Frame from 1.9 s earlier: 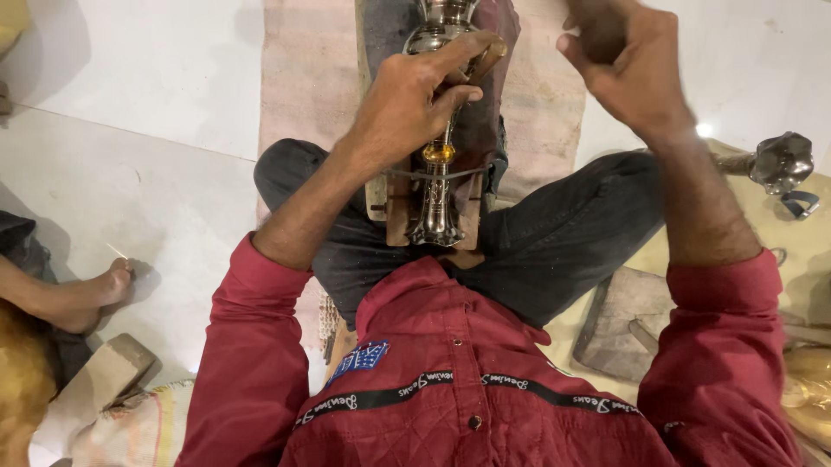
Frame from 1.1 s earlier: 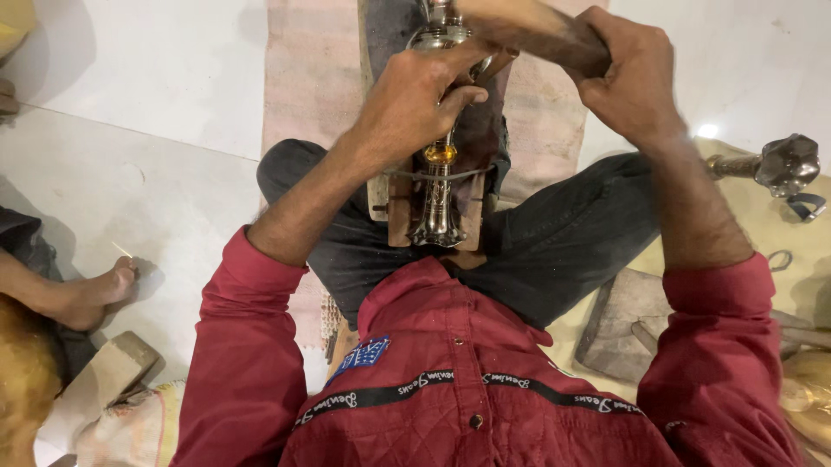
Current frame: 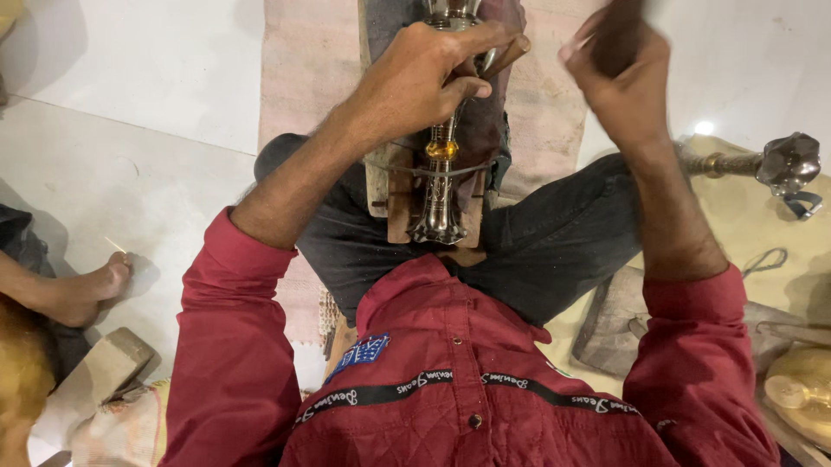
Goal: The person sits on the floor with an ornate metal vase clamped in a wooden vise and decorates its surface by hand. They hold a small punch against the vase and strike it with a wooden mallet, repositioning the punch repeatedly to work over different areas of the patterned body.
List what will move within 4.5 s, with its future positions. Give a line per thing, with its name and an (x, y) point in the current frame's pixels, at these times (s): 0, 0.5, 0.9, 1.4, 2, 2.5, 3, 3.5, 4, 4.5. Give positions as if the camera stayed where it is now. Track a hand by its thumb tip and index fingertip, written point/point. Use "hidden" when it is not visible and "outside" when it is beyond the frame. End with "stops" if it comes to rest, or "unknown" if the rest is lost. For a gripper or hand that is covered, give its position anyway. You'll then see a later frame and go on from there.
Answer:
wooden mallet: (619, 26) (584, 32) (653, 41) (558, 39) (568, 38) (585, 50) (554, 60) (615, 57) (651, 62) (575, 62)
small punch: (505, 58) (511, 62) (512, 65) (488, 63) (495, 65) (497, 62) (504, 80) (515, 79) (521, 82) (494, 86)
left hand: (484, 86)/(513, 28) (486, 89)/(513, 31) (493, 91)/(525, 33) (483, 94)/(496, 27) (484, 91)/(504, 33) (485, 92)/(509, 34) (487, 111)/(516, 53) (496, 110)/(528, 49) (499, 109)/(540, 52) (483, 114)/(509, 60)
right hand: (568, 55)/(582, 50) (581, 69)/(576, 54) (582, 62)/(595, 52) (553, 84)/(578, 70) (615, 66)/(618, 49) (626, 89)/(639, 81) (559, 107)/(581, 95) (584, 88)/(591, 75) (592, 92)/(601, 80) (562, 115)/(602, 61)

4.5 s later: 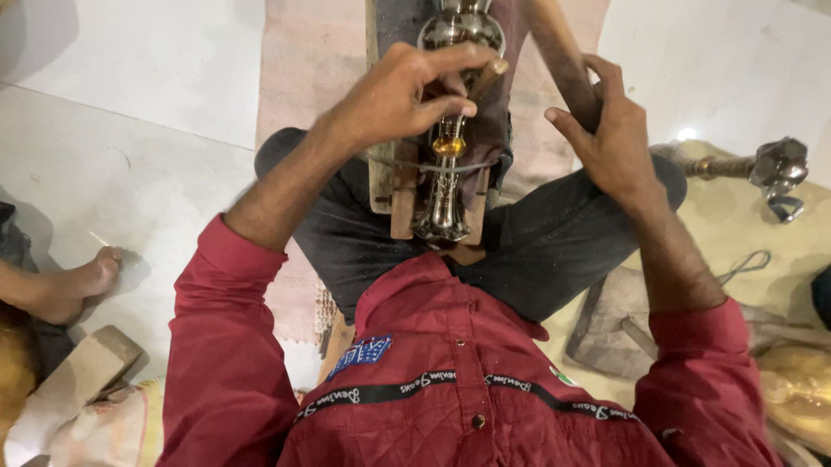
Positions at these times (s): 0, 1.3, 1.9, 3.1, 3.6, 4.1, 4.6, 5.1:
wooden mallet: (562, 60) (580, 51) (562, 57) outside outside outside (740, 3) (626, 14)
small punch: (484, 82) (440, 25) outside (502, 2) (500, 19) (511, 10) (515, 15) (444, 27)
left hand: (474, 110)/(499, 55) (454, 55)/outside (483, 35)/outside (496, 40)/outside (493, 42)/outside (492, 42)/outside (492, 43)/outside (464, 39)/outside
right hand: (551, 112)/(589, 59) (589, 123)/(618, 45) (579, 125)/(601, 62) (725, 21)/outside (727, 39)/outside (706, 52)/outside (694, 50)/outside (664, 35)/outside

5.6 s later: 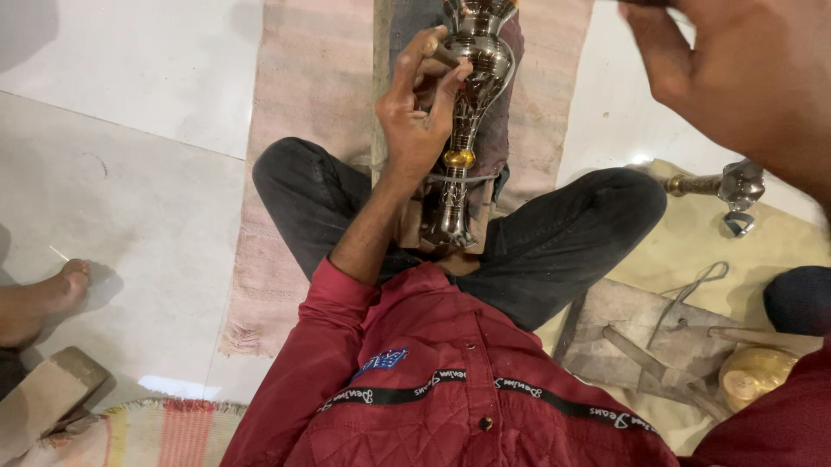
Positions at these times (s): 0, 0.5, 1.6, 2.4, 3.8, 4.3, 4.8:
wooden mallet: (656, 4) (543, 13) (589, 23) (652, 10) (634, 15) (565, 82) (529, 119)
small punch: (444, 56) (447, 58) (435, 25) (477, 26) (484, 23) (490, 18) (540, 74)
left hand: (460, 70)/(434, 31) (464, 72)/(450, 42) (450, 44)/outside (475, 54)/outside (473, 56)/outside (479, 47)/outside (506, 73)/(540, 65)
right hand: (652, 26)/(632, 8) (644, 34)/(604, 12) (644, 75)/(626, 27) (667, 48)/(672, 16) (654, 45)/(669, 0) (583, 131)/(589, 75) (520, 162)/(545, 120)

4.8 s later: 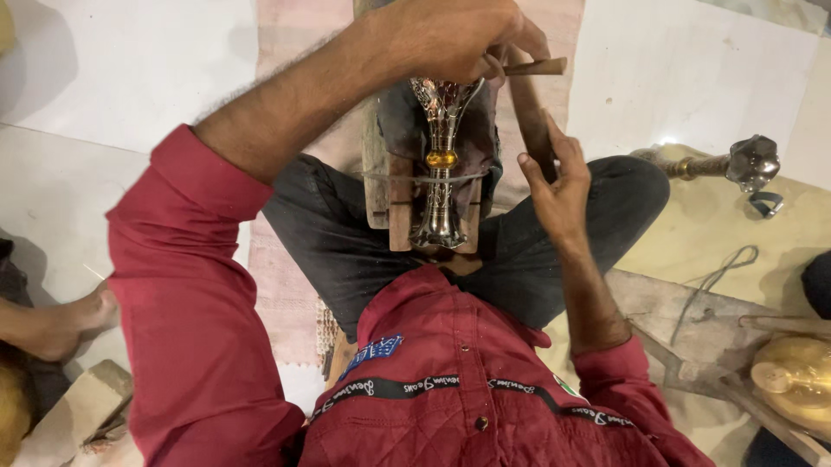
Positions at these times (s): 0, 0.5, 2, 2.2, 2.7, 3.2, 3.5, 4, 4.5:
wooden mallet: (530, 114) (548, 111) (569, 129) (589, 148) (521, 126) (592, 117) (595, 116) (526, 108) (573, 73)
small punch: (534, 67) (537, 73) (528, 78) (527, 77) (503, 73) (505, 76) (502, 75) (480, 53) (487, 53)
left hand: (499, 70)/(534, 59) (508, 84)/(548, 52) (493, 78)/(531, 59) (484, 79)/(526, 60) (474, 71)/(518, 55) (479, 84)/(511, 59) (472, 80)/(507, 60) (460, 77)/(489, 43) (475, 75)/(509, 38)
right hand: (523, 158)/(546, 114) (525, 165)/(557, 117) (550, 181)/(587, 141) (556, 171)/(596, 139) (529, 175)/(542, 123) (573, 151)/(601, 108) (583, 153)/(618, 110) (547, 163)/(557, 111) (598, 121)/(602, 73)

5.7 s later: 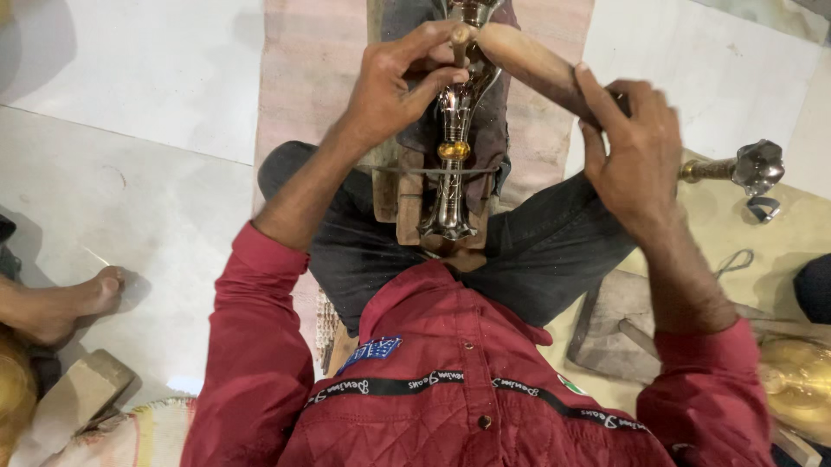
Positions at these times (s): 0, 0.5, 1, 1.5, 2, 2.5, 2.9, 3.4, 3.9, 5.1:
wooden mallet: (552, 75) (567, 68) (589, 82) (621, 49) (633, 40) (606, 43) (640, 22) (591, 17) (572, 38) (532, 71)
small punch: (461, 49) (512, 34) (533, 43) (528, 35) (518, 28) (501, 38) (490, 42) (488, 42) hidden hidden
left hand: (458, 72)/(466, 25) (494, 66)/(522, 13) (506, 68)/(551, 22) (501, 60)/(540, 8) (491, 56)/(523, 3) (482, 62)/(508, 11) (479, 65)/(497, 18) (478, 65)/(482, 42) (445, 7)/outside (464, 4)/outside
right hand: (583, 126)/(582, 77) (589, 117)/(592, 66) (604, 119)/(611, 66) (643, 94)/(667, 41) (664, 86)/(667, 27) (643, 80)/(635, 33) (647, 64)/outside (637, 42)/(602, 3) (597, 84)/(588, 20) (510, 69)/(509, 64)

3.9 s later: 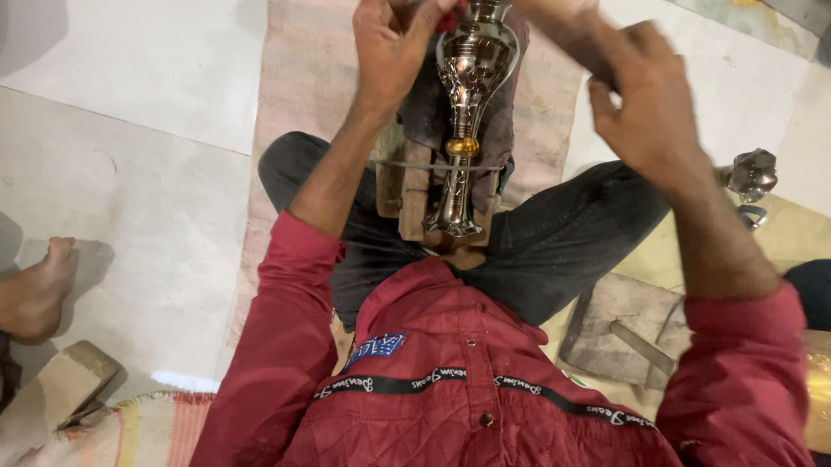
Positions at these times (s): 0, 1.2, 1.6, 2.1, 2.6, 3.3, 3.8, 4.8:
wooden mallet: (578, 36) (534, 69) (552, 67) (636, 49) (623, 42) (615, 44) (566, 54) (577, 42)
small punch: hidden hidden (481, 55) (484, 54) (487, 49) (478, 54) (499, 56) (475, 55)
left hand: outside outside (475, 76)/(491, 27) (475, 76)/(493, 30) (481, 80)/(491, 30) (472, 79)/(479, 33) (490, 81)/(491, 53) (474, 80)/(480, 31)
right hand: (601, 84)/(595, 19) (513, 66)/(510, 61) (574, 119)/(584, 57) (633, 92)/(648, 27) (615, 76)/(616, 2) (614, 84)/(631, 13) (593, 88)/(585, 45) (632, 76)/(595, 24)

